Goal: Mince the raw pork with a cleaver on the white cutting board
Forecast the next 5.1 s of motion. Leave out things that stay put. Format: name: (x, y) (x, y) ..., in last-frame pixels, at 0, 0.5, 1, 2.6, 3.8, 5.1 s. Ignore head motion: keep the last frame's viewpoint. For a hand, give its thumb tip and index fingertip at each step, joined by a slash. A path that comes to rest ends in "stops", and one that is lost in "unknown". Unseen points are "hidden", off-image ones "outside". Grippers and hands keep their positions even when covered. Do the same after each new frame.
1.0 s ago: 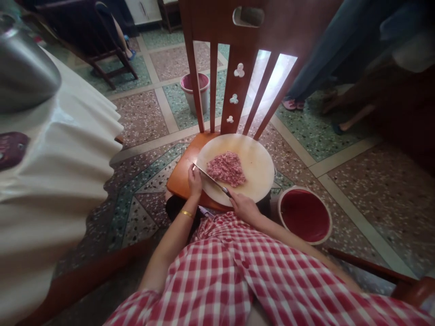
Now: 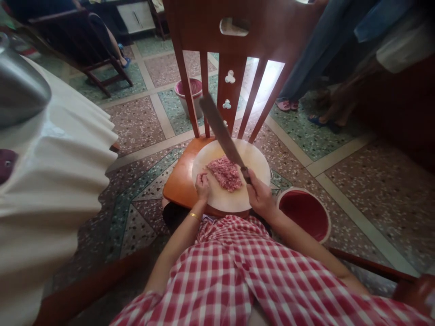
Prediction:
steel cleaver with dark handle: (225, 140) (223, 159) (224, 175) (230, 174) (232, 173) (231, 181)
left hand: (204, 176)/(207, 175) (205, 177)/(207, 174) (205, 178)/(207, 175) (188, 151)/(189, 153) unknown
right hand: (245, 187)/(244, 170) (244, 189)/(241, 175) (243, 193)/(239, 181) (248, 194)/(244, 184) (248, 192)/(245, 186) (254, 202)/(248, 202)

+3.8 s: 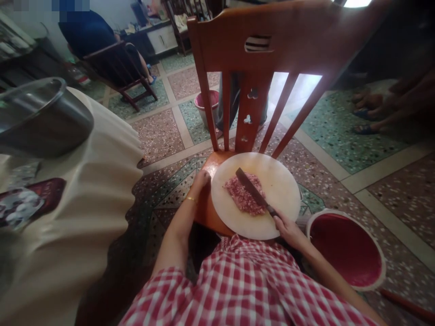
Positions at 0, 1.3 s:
steel cleaver with dark handle: (256, 193) (256, 205)
right hand: (275, 217)/(270, 208) (285, 235)/(276, 231)

